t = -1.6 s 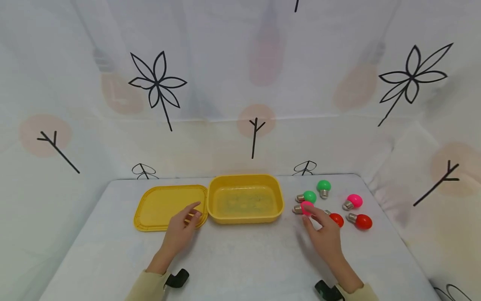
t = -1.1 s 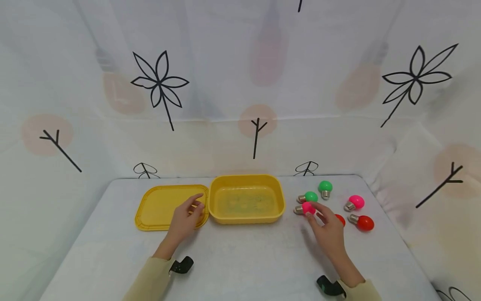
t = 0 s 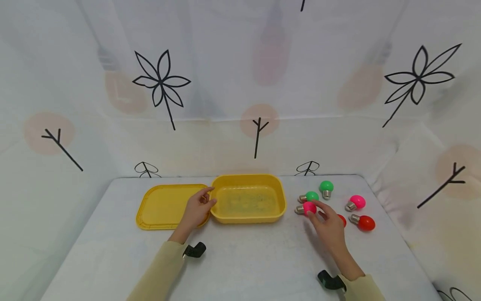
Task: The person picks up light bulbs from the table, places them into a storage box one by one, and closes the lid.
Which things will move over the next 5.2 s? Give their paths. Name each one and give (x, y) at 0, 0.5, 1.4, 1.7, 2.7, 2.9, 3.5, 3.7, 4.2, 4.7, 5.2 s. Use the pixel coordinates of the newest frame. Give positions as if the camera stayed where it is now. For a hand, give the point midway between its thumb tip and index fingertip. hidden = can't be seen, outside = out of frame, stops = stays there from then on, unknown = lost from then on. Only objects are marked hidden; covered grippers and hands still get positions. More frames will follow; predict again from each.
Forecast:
pink light bulb: (307, 208) (308, 208) (307, 212) (307, 212) (307, 208) (305, 208) (301, 201) (298, 199) (291, 196) (283, 192) (274, 189)
right hand: (318, 207) (316, 208) (314, 213) (314, 213) (315, 208) (314, 208) (307, 201) (306, 199) (298, 196) (290, 193) (282, 190)

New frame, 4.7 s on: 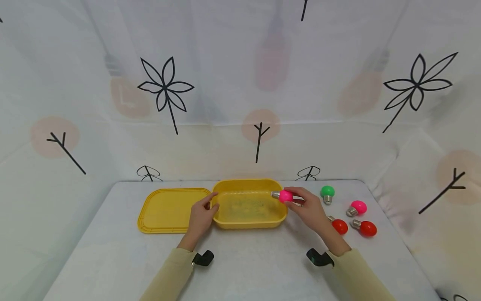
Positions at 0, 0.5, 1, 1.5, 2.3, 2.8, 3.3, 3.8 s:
pink light bulb: (284, 196) (275, 193) (267, 189) (257, 190) (247, 191) (243, 192) stops
right hand: (291, 197) (283, 194) (274, 189) (265, 189) (254, 190) (250, 191) stops

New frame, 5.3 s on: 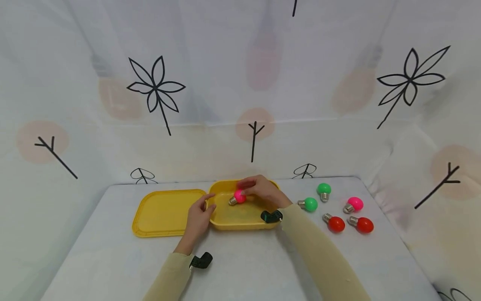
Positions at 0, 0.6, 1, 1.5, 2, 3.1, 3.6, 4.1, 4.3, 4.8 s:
right hand: (245, 190) (243, 184) (246, 180) (256, 179) (267, 180) (290, 186) (301, 190) (313, 194) (316, 196) (319, 199)

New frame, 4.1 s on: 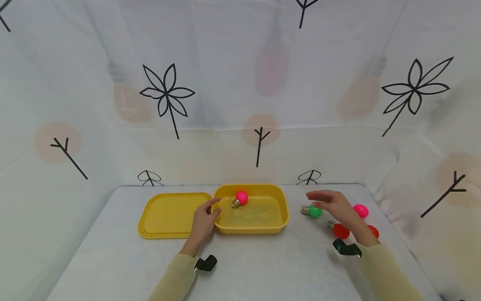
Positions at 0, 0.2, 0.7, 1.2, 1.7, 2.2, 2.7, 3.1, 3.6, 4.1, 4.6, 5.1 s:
green light bulb: (313, 211) (313, 211) (313, 211) (313, 211) (314, 210) (313, 210) (313, 210) (312, 209) (314, 207) (312, 205) (307, 202) (302, 200)
right hand: (317, 199) (321, 201) (323, 205) (321, 207) (320, 208) (319, 209) (319, 210) (319, 210) (320, 208) (318, 206) (315, 203) (311, 200)

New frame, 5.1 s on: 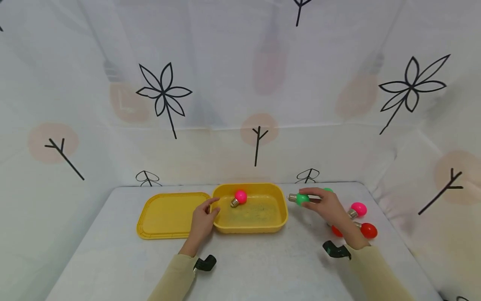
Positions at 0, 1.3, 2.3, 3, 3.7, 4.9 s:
green light bulb: (300, 199) (281, 199) (270, 198) (264, 198) (260, 198) (257, 199)
right hand: (309, 199) (287, 199) (276, 198) (270, 197) (266, 196) (264, 198)

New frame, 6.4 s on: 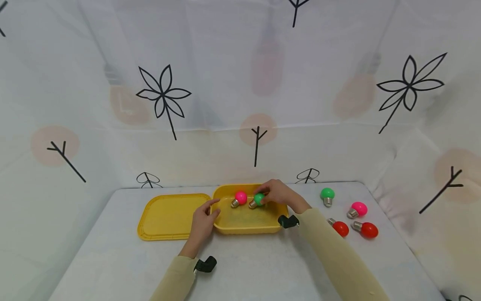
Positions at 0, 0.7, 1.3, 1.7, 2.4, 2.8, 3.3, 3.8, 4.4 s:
right hand: (264, 199) (264, 197) (263, 193) (264, 192) (270, 191) (277, 193) (280, 196) (287, 196) (305, 199)

